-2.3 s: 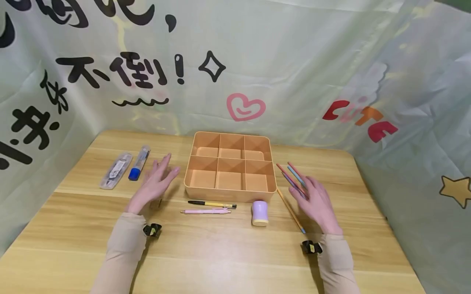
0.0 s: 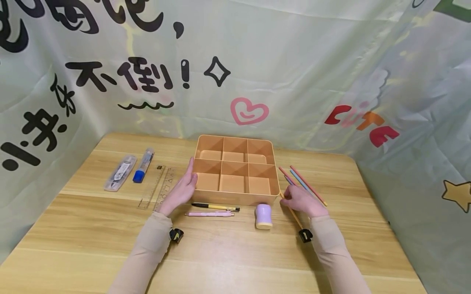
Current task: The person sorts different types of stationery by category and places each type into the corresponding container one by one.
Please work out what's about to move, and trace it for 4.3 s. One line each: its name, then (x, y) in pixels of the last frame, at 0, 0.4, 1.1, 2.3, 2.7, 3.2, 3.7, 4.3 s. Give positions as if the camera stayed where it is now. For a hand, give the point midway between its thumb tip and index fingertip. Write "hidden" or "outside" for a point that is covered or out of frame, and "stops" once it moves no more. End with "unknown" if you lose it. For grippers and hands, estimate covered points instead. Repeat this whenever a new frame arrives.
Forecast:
yellow pencil with blue end: (293, 214) (293, 214) (293, 209) (295, 187) (300, 178) (299, 174) (299, 169) (290, 164)
right hand: (287, 201) (287, 201) (291, 199) (296, 182) (303, 174) (305, 174) (305, 173) (299, 169)

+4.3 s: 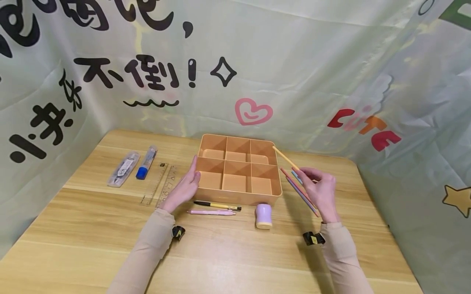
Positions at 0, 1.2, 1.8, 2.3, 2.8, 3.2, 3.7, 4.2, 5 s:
yellow pencil with blue end: (293, 165) (284, 155) (276, 149) (267, 151) stops
right hand: (302, 170) (294, 151) (281, 145) (278, 146) (290, 157) (299, 172) (307, 191) (312, 203) (313, 209)

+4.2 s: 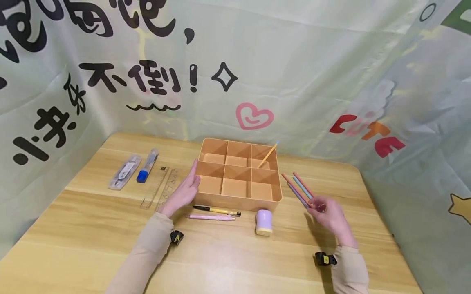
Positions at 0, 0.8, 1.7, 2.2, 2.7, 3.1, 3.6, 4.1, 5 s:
purple pencil: (301, 200) (301, 199) (303, 201) (301, 202) (302, 202) (302, 199) (310, 192) (311, 187) (312, 183)
right hand: (313, 209) (314, 216) (315, 214) (316, 215) (316, 216) (319, 213) (323, 208) (328, 201) (326, 193)

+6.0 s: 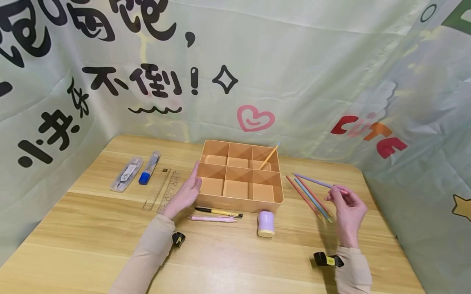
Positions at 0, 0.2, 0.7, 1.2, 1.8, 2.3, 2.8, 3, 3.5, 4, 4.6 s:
purple pencil: (321, 184) (321, 183) (312, 177) (305, 165) (308, 154) (296, 150) (292, 148) (291, 149) (287, 150) (284, 152) (279, 157)
right hand: (338, 187) (339, 185) (331, 175) (324, 159) (328, 146) (316, 138) (312, 136) (309, 137) (303, 138) (298, 140) (290, 146)

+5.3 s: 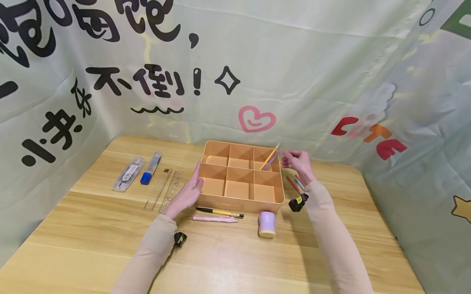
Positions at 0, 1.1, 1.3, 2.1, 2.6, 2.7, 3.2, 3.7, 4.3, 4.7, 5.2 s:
right hand: (288, 152) (287, 161) (288, 163) (294, 172) (298, 176) (298, 177) (300, 181) (299, 186) (300, 187) (302, 189) (307, 195)

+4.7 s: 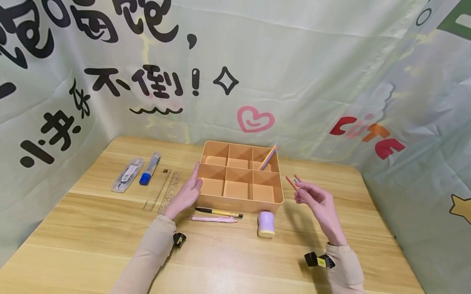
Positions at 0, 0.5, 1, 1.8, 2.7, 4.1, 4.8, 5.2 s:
red-orange pencil: (294, 187) (294, 187) (294, 187) (294, 187) (294, 187) (301, 196) stops
right hand: (301, 189) (306, 194) (308, 197) (309, 203) (311, 212) stops

